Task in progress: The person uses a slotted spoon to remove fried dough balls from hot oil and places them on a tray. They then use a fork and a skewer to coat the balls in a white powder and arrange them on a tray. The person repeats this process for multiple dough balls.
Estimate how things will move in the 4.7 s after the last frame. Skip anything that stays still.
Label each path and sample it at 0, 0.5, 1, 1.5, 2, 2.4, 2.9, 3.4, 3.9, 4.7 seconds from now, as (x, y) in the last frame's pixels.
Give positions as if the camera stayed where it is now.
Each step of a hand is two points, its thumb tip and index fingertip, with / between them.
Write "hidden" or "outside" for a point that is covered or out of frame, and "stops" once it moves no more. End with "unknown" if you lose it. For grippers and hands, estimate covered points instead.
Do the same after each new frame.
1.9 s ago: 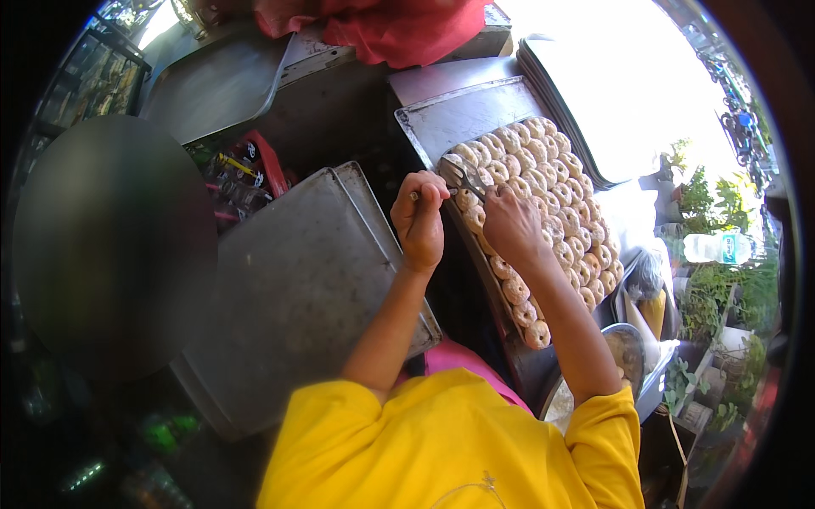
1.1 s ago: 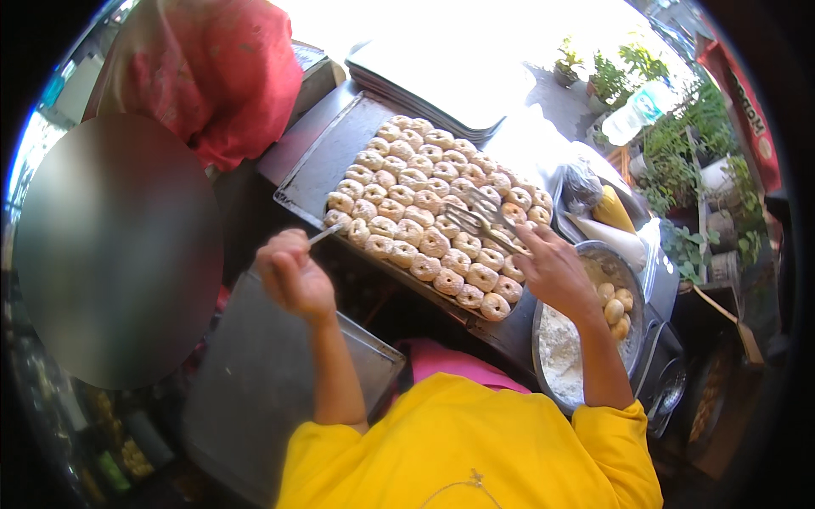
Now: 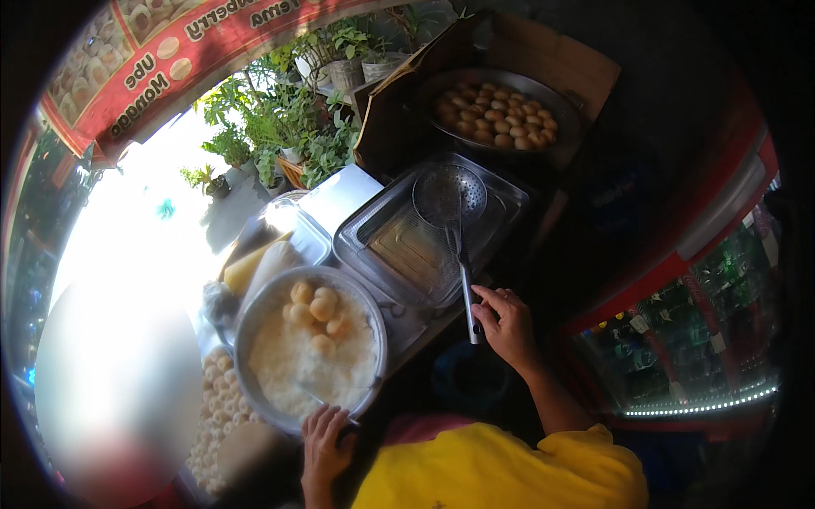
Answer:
slotted metal spoon: (457, 235) (458, 234) (465, 195) (553, 89) (532, 87) (516, 92) (511, 113) (493, 112) (521, 98) (514, 148)
large yellow-handled tongs: (456, 261) (456, 261) (456, 261) (455, 216) (477, 181) (446, 277) (406, 319) (395, 332) (431, 337) (446, 394)
scoop of fried dough balls: hidden hidden hidden hidden hidden hidden hidden hidden (494, 78) (459, 117)
left hand: (350, 436)/(345, 414) (469, 262)/(455, 230) (443, 275)/(445, 257) (430, 269)/(414, 251) (421, 260)/(421, 267) (423, 382)/(420, 368) (406, 412)/(404, 395) (400, 422)/(395, 400) (414, 420)/(408, 398) (422, 400)/(419, 385)
right hand: (473, 312)/(471, 293) (465, 296)/(461, 295) (522, 287)/(517, 255) (582, 137)/(580, 122) (554, 109)/(551, 105) (532, 113)/(534, 116) (518, 114)/(522, 116) (496, 109)/(499, 110) (535, 108)/(541, 109) (582, 188)/(567, 182)

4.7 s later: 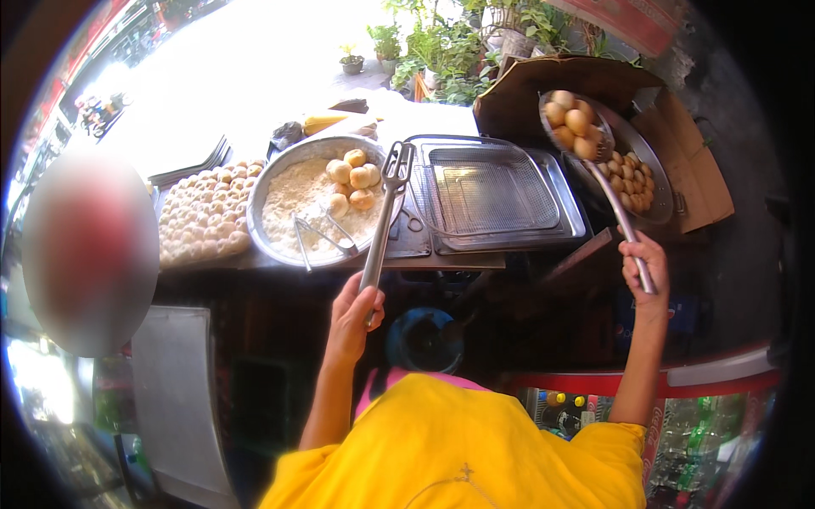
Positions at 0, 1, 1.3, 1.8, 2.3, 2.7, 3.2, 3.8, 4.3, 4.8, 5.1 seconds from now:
slotted metal spoon: (599, 176) (615, 178) (667, 178) (663, 179) (662, 205) (641, 203) (606, 175) (622, 179) (634, 191) (567, 179) (542, 200)
large yellow-handled tongs: (385, 223) (382, 195) (395, 171) (410, 165) (406, 148) (375, 172) (337, 192) (351, 214) (459, 236) (367, 214) (368, 229)
scoop of fried dough balls: (573, 125) (497, 196) (497, 196) (497, 196) (497, 196) (497, 196) (497, 196) (497, 196) (497, 196) (497, 196) hidden
scoop of fried dough balls: hidden hidden hidden hidden hidden hidden hidden (608, 146) (622, 163) (540, 131) (507, 170)
left hand: (371, 286)/(379, 276) (401, 257)/(387, 240) (410, 206)/(391, 191) (412, 204)/(394, 184) (413, 191)/(392, 179) (387, 222)/(367, 209) (359, 257)/(339, 245) (376, 281)/(351, 266) (450, 306)/(428, 272) (383, 287)/(360, 262) (382, 299)/(361, 275)
right hand: (630, 245)/(621, 232) (622, 269)/(623, 237) (663, 219)/(670, 204) (669, 212)/(668, 200) (671, 247)/(671, 238) (648, 229)/(653, 234) (614, 182)/(617, 186) (633, 191)/(634, 196) (652, 206)/(650, 209) (598, 257)/(590, 239) (556, 286)/(559, 252)

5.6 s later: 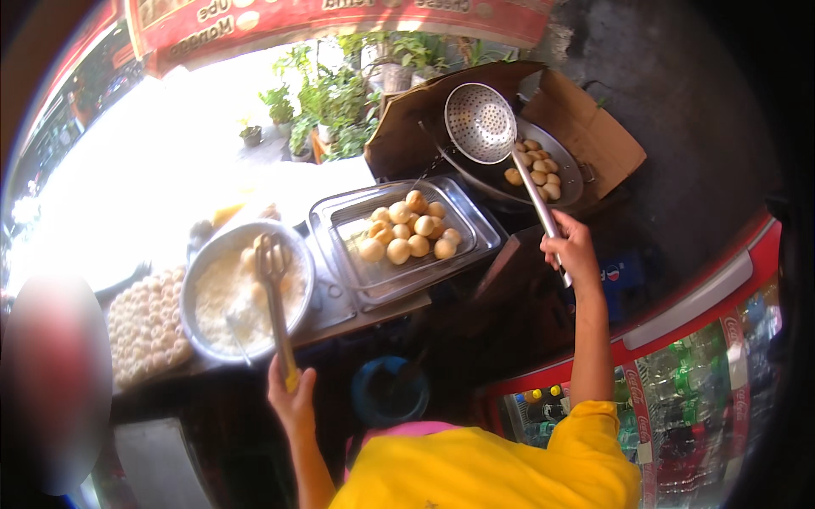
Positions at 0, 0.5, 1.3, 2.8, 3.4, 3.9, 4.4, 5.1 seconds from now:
slotted metal spoon: (517, 163) (549, 145) (568, 176) (525, 165) (537, 182) (457, 219) (455, 193) (529, 142)
large yellow-handled tongs: (278, 309) (301, 299) (314, 280) (300, 304) (316, 301) (301, 306) (294, 308) (304, 301)
scoop of fried dough balls: hidden hidden hidden (497, 144) (506, 155) (420, 181) (390, 222) hidden
left hand: (311, 371)/(287, 354) (335, 357)/(307, 343) (339, 347)/(314, 327) (327, 367)/(295, 351) (338, 365)/(309, 344) (326, 370)/(302, 351) (323, 372)/(299, 355) (338, 357)/(311, 345)
right hand: (545, 244)/(539, 215) (560, 179)/(560, 166) (597, 213)/(597, 207) (539, 170)/(539, 175) (557, 196)/(554, 199) (490, 280)/(490, 273) (503, 280)/(500, 247) (545, 171)/(541, 160)

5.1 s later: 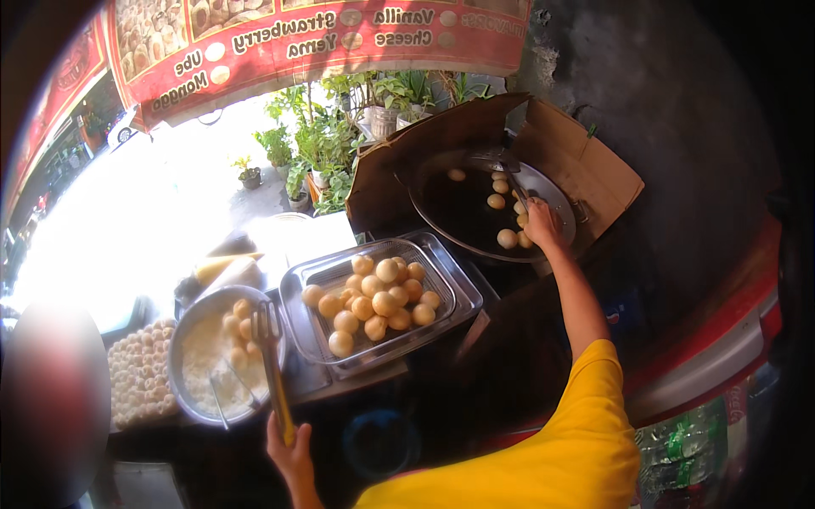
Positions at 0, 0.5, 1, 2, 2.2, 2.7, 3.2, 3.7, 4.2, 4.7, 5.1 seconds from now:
slotted metal spoon: (513, 185) (520, 185) (555, 211) (482, 238) (477, 223) (509, 216) (484, 243) (388, 292) (474, 239) (544, 197) (555, 222)
large yellow-handled tongs: (274, 369) (277, 370) (284, 358) (254, 380) (247, 381) (250, 371) (268, 369) (259, 386) (253, 382) (267, 370) (280, 352)
scoop of fried dough balls: hidden hidden hidden (456, 211) (452, 199) (486, 184) (446, 203) (359, 290) hidden hidden hidden
left hand: (307, 424)/(282, 410) (310, 424)/(286, 411) (311, 419)/(288, 400) (288, 437)/(264, 418) (285, 437)/(258, 419) (286, 432)/(262, 413) (296, 432)/(272, 410) (288, 446)/(267, 426) (284, 439)/(263, 421) (300, 425)/(276, 409) (305, 411)/(285, 393)
right hand: (531, 216)/(527, 204) (547, 214)/(540, 199) (587, 244)/(579, 227) (498, 247)/(502, 248) (489, 230)/(493, 230) (520, 232)/(521, 233) (521, 293)/(519, 287) (453, 362)/(440, 331) (512, 326)/(502, 295) (565, 236)/(562, 218) (577, 260)/(574, 249)

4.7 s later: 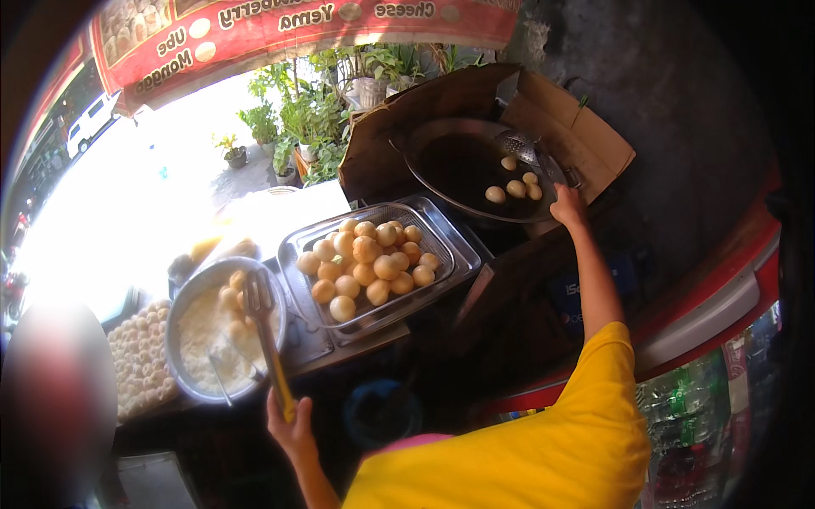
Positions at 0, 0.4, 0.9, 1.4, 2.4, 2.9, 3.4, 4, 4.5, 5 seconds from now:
slotted metal spoon: (537, 164) (549, 187) (523, 206) (477, 189) (506, 200) (436, 236) (439, 231) (441, 211) stops
large yellow-handled tongs: (269, 344) (281, 324) (266, 328) (248, 344) (276, 340) (271, 357) (253, 368) (261, 371) (332, 332) (428, 229)
scoop of fried dough balls: (516, 183) (516, 183) (477, 190) (442, 168) (467, 167) (402, 208) (377, 225) hidden hidden hidden
left hand: (306, 399)/(280, 384) (310, 384)/(288, 366) (298, 386)/(277, 371) (289, 399)/(264, 385) (309, 402)/(285, 383) (303, 417)/(278, 397) (288, 427)/(265, 409) (293, 431)/(270, 410) (341, 389)/(327, 369) (434, 356)/(410, 327)
right hand: (559, 202)/(556, 185) (572, 225)/(569, 214) (549, 227)/(552, 230) (499, 197)/(499, 200) (537, 243)/(533, 240) (458, 328)/(457, 294) (464, 303)/(458, 278) (494, 231)/(492, 230) (436, 305)/(434, 280) (431, 278)/(439, 252)

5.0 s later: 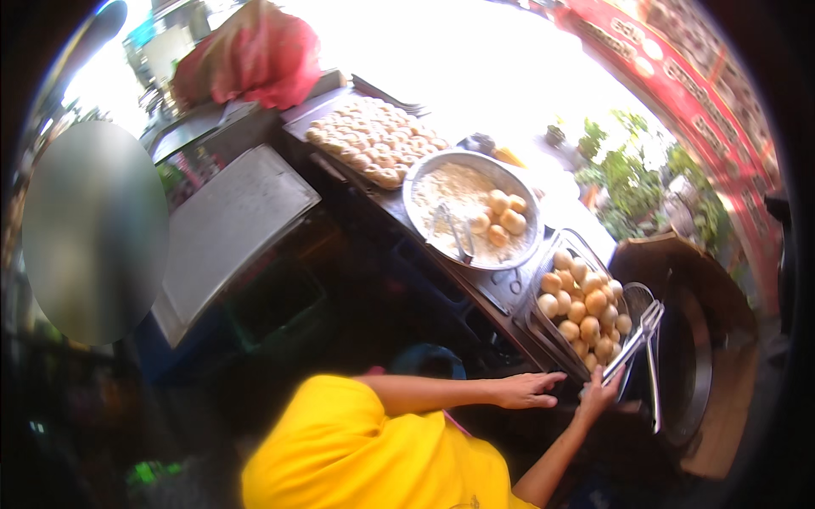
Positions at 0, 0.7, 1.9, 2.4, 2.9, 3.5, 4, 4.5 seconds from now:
large yellow-handled tongs: (633, 344) (619, 329) hidden hidden hidden hidden hidden hidden
plastic bag of dark filling: (478, 144) (478, 144) (478, 144) (482, 149) (488, 150) (491, 155) (487, 150) (481, 141)
left hand: (550, 402)/(558, 372) (379, 413)/(372, 405) (484, 133)/(472, 137) (486, 128)/(484, 125) (492, 140)/(491, 142) (507, 131)/(503, 136) (482, 125)/(483, 121) (471, 118)/(479, 116)
right hand: (598, 367)/(617, 362) (599, 355)/(618, 344) (555, 193)/(562, 176) (487, 141)/(493, 140) (505, 145)/(507, 147) (508, 143)/(510, 147) (512, 159)/(510, 153) (490, 144)/(489, 136)

